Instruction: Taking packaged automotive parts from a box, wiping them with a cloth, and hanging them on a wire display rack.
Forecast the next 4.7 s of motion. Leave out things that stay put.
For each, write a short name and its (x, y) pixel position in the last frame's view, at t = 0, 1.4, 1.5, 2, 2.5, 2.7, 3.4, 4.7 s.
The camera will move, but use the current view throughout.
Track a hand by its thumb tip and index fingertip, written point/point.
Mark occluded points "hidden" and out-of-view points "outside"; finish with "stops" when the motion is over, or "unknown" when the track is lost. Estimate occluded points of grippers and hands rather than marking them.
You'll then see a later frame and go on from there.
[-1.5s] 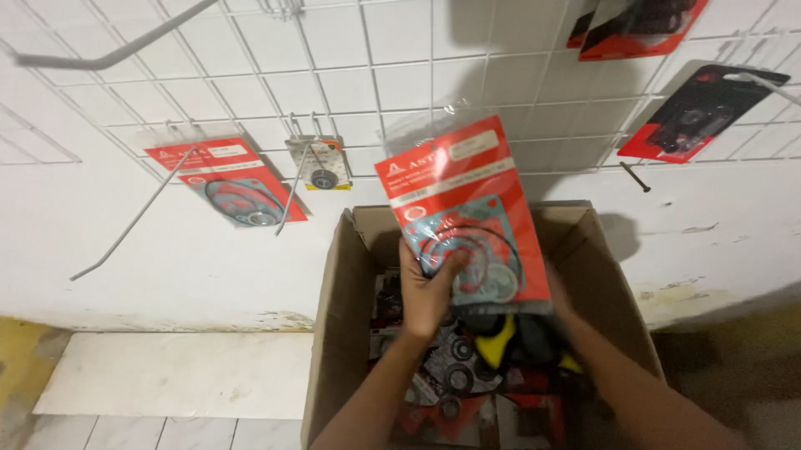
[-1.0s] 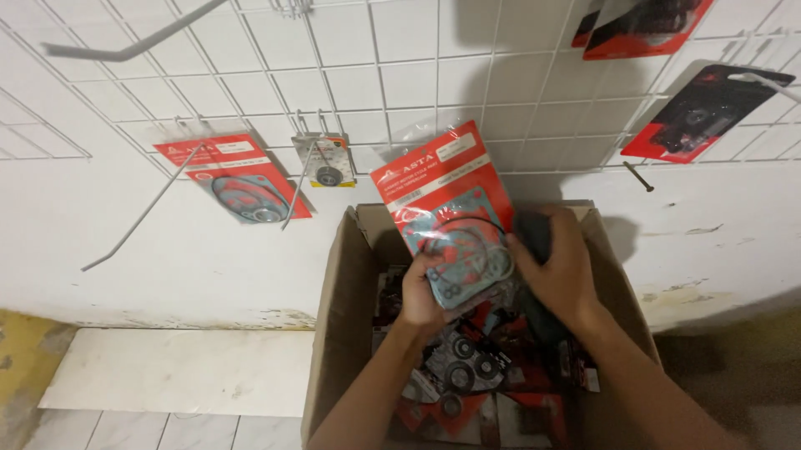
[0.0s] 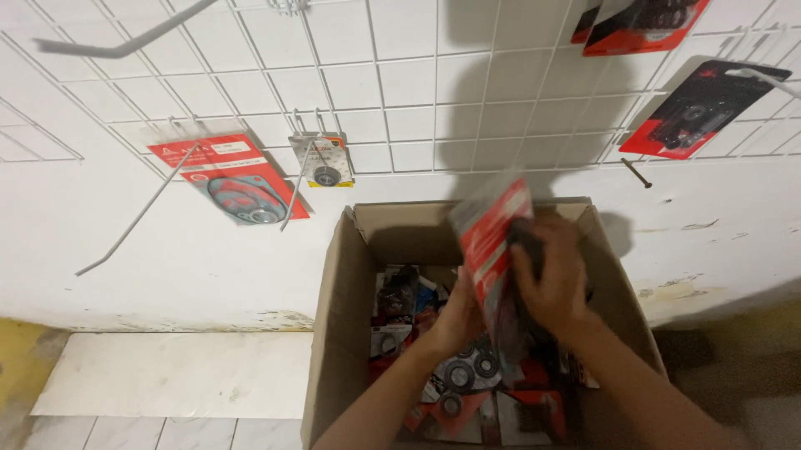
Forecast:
red ASTA gasket packet: (497, 256) (495, 301) (495, 282) (472, 295) (472, 292) (478, 291) (464, 267) (264, 302)
dark grey cloth with yellow trim: (526, 247) (532, 252) (506, 290) (505, 267) (520, 362) (520, 362) (520, 362) hidden
left hand: (451, 264)/(505, 260) (465, 251)/(504, 259) (448, 247)/(482, 246) (433, 245)/(467, 245) (425, 247)/(447, 245) (437, 256)/(455, 253) (448, 244)/(447, 239) (251, 276)/(258, 269)
right hand: (513, 249)/(525, 229) (497, 248)/(510, 236) (460, 302)/(463, 278) (482, 264)/(491, 244) (513, 233)/(509, 232) (514, 234)/(519, 229) (484, 261)/(483, 252) (311, 247)/(324, 255)

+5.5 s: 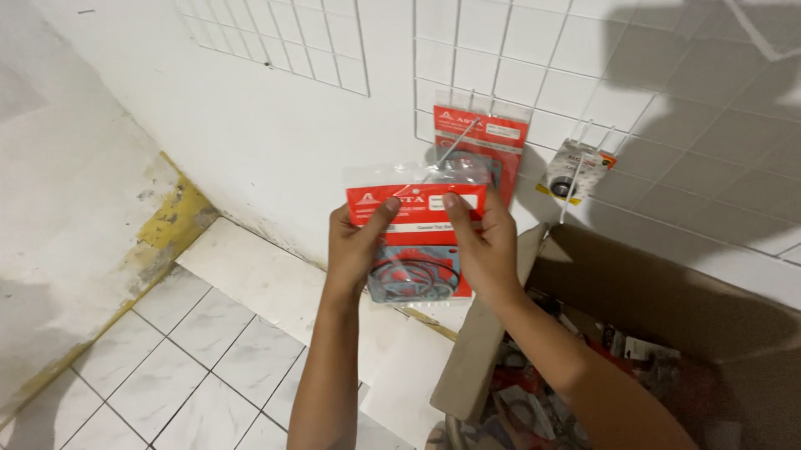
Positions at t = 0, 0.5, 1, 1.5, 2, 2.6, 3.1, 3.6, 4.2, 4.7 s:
red ASTA gasket packet: (417, 238) (400, 241) (438, 201) (457, 175) (472, 167) (605, 180) stops
dark grey cloth with yellow trim: hidden hidden hidden hidden hidden (685, 411) (696, 346) (793, 361) outside outside
black and orange oil seal pack: (669, 438) (669, 438) (669, 438) (669, 438) (669, 438) (669, 438) (669, 438) (669, 438) (762, 338) outside
left hand: (400, 202)/(395, 214) (377, 208)/(374, 219) (426, 166)/(408, 164) (438, 147)/(417, 145) (447, 140)/(419, 130) (549, 260)/(522, 235) (651, 363)/(644, 334) (644, 395)/(630, 377) (773, 263)/(754, 255) (749, 218)/(745, 202)
right hand: (449, 200)/(447, 194) (427, 204)/(424, 204) (455, 200)/(464, 171) (474, 221)/(477, 196) (539, 250)/(551, 213) (640, 385)/(652, 340) (691, 360)/(732, 321) (788, 364)/(751, 325) outside (791, 289)/outside

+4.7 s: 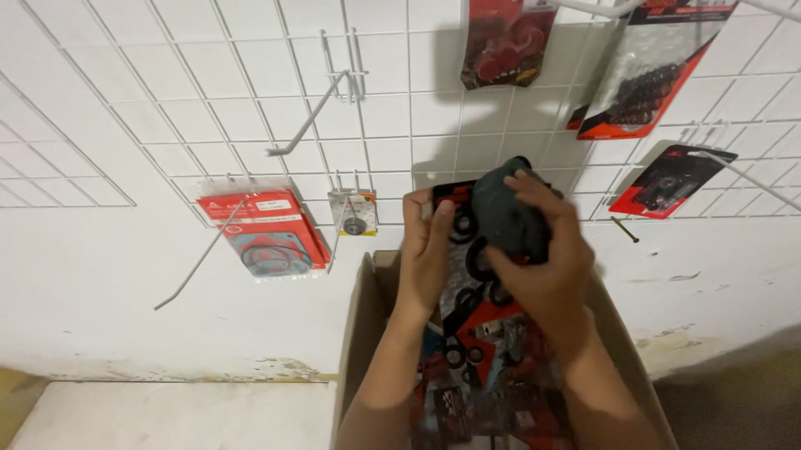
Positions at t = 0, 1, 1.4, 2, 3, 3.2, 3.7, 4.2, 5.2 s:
dark grey cloth with yellow trim: (511, 212) (499, 232) (497, 242) (529, 225) (498, 239) (515, 233) (462, 289) (477, 272) (499, 262)
black and orange oil seal pack: (473, 256) (492, 257) (500, 259) (486, 260) (486, 266) (494, 269) (480, 250) (484, 250) (464, 248)
left hand: (446, 207)/(446, 194) (456, 223)/(487, 214) (448, 246)/(474, 243) (436, 234)/(464, 231) (456, 228)/(485, 231) (473, 223)/(513, 240) (436, 225)/(497, 207) (428, 222)/(461, 224) (409, 231)/(446, 215)
right hand: (492, 248)/(525, 195) (481, 252)/(504, 212) (474, 260)/(480, 223) (511, 241)/(517, 195) (489, 266)/(498, 219) (496, 254)/(515, 208) (448, 326)/(439, 291) (479, 282)/(463, 264) (489, 274)/(479, 244)

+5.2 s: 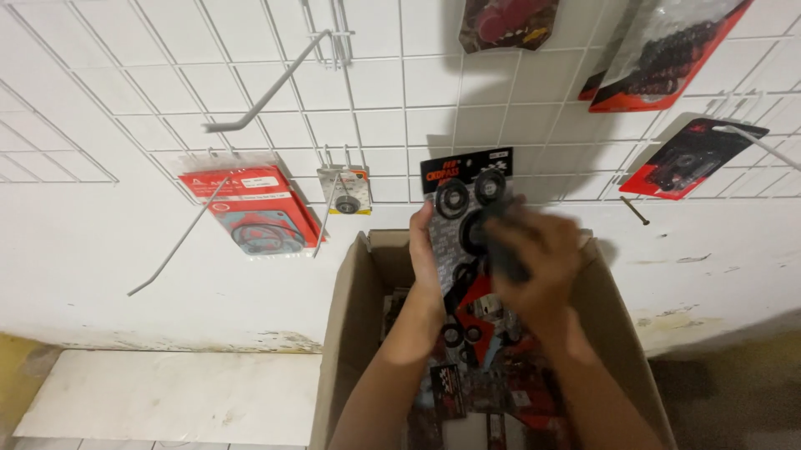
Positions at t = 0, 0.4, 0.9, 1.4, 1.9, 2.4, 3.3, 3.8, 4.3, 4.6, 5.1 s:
dark grey cloth with yellow trim: (506, 244) (492, 263) (459, 303) (501, 259) (525, 243) (550, 231) (513, 221) (497, 252) (488, 253) (518, 249) (568, 211)
black and orange oil seal pack: (468, 228) (449, 222) (455, 221) (437, 218) (519, 254) (521, 246) (485, 225) (494, 224) (491, 223) (519, 241) (517, 258)
left hand: (410, 209)/(450, 192) (395, 198)/(455, 165) (401, 206)/(426, 195) (394, 190)/(446, 161) (485, 211)/(520, 217) (531, 224)/(511, 262) (455, 214)/(483, 207) (474, 194)/(503, 194) (428, 208)/(458, 204) (468, 223)/(509, 230) (473, 225)/(516, 225)
right hand: (494, 256)/(485, 225) (471, 281)/(470, 244) (446, 329)/(436, 297) (493, 270)/(489, 241) (507, 249)/(507, 220) (544, 237)/(543, 205) (500, 249)/(506, 200) (480, 274)/(482, 237) (476, 289)/(469, 246) (491, 268)/(491, 233) (551, 217)/(548, 190)

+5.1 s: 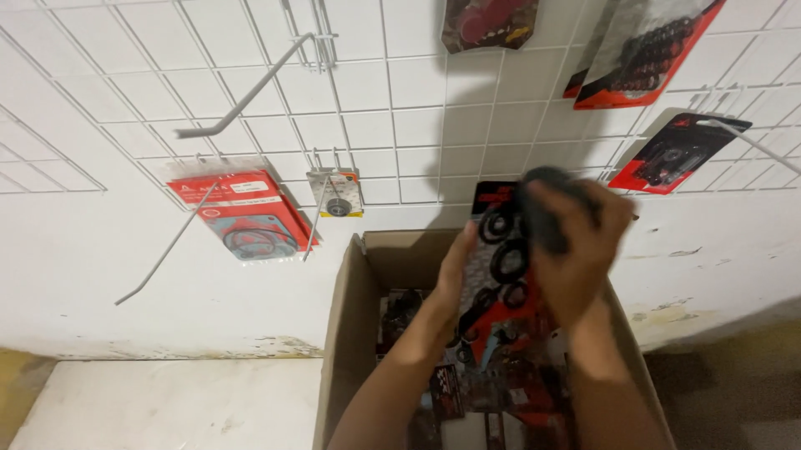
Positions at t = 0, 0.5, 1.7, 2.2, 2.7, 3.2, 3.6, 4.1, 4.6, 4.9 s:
dark grey cloth with yellow trim: (548, 209) (533, 215) (499, 231) (483, 252) (492, 233) (491, 236) (515, 270) (517, 256) (449, 247) (534, 210)
black and orange oil seal pack: (503, 256) (499, 256) (456, 229) (436, 220) (469, 235) (458, 228) (434, 223) (477, 239) (469, 221) (493, 261)
left hand: (459, 225)/(502, 224) (453, 229)/(487, 230) (401, 200)/(440, 182) (379, 206)/(410, 185) (424, 212)/(461, 201) (472, 220)/(478, 202) (421, 224)/(435, 226) (456, 207)/(460, 210) (413, 220)/(437, 203) (478, 233)/(512, 240)
right hand: (533, 215)/(529, 189) (522, 229)/(513, 197) (491, 257)/(476, 221) (486, 270)/(475, 236) (504, 235)/(518, 210) (492, 265)/(508, 237) (549, 278)/(538, 242) (542, 221)/(555, 205) (434, 283)/(449, 226) (522, 220)/(561, 168)

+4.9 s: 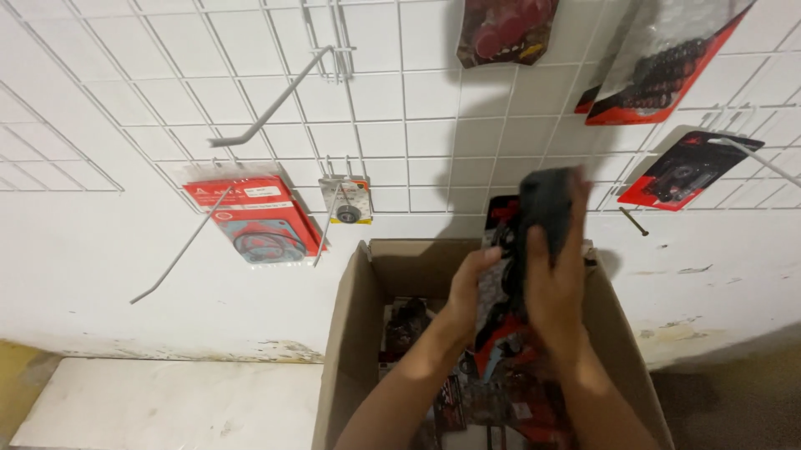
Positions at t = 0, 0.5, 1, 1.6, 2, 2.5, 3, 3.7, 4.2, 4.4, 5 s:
dark grey cloth with yellow trim: (546, 219) (524, 215) (564, 208) (523, 215) (479, 231) (479, 231) (444, 244) (459, 251) (451, 267) (441, 267) (471, 239)
black and orange oil seal pack: (503, 269) (494, 265) (516, 270) (493, 277) (481, 231) (487, 235) (452, 219) (417, 224) (424, 220) (420, 220) (454, 230)
left hand: (489, 240)/(522, 248) (482, 253)/(512, 232) (516, 283)/(530, 232) (494, 246)/(523, 242) (455, 222)/(481, 200) (461, 240)/(462, 215) (402, 192)/(444, 183) (364, 196)/(395, 175) (378, 206)/(387, 143) (370, 207)/(385, 145) (424, 230)/(443, 195)
right hand: (534, 228)/(573, 178) (514, 235)/(544, 198) (544, 225)/(580, 188) (498, 241)/(536, 195) (470, 264)/(498, 207) (468, 257)/(499, 200) (435, 283)/(436, 236) (497, 259)/(464, 256) (476, 285)/(436, 294) (472, 286)/(440, 300) (504, 254)/(471, 246)

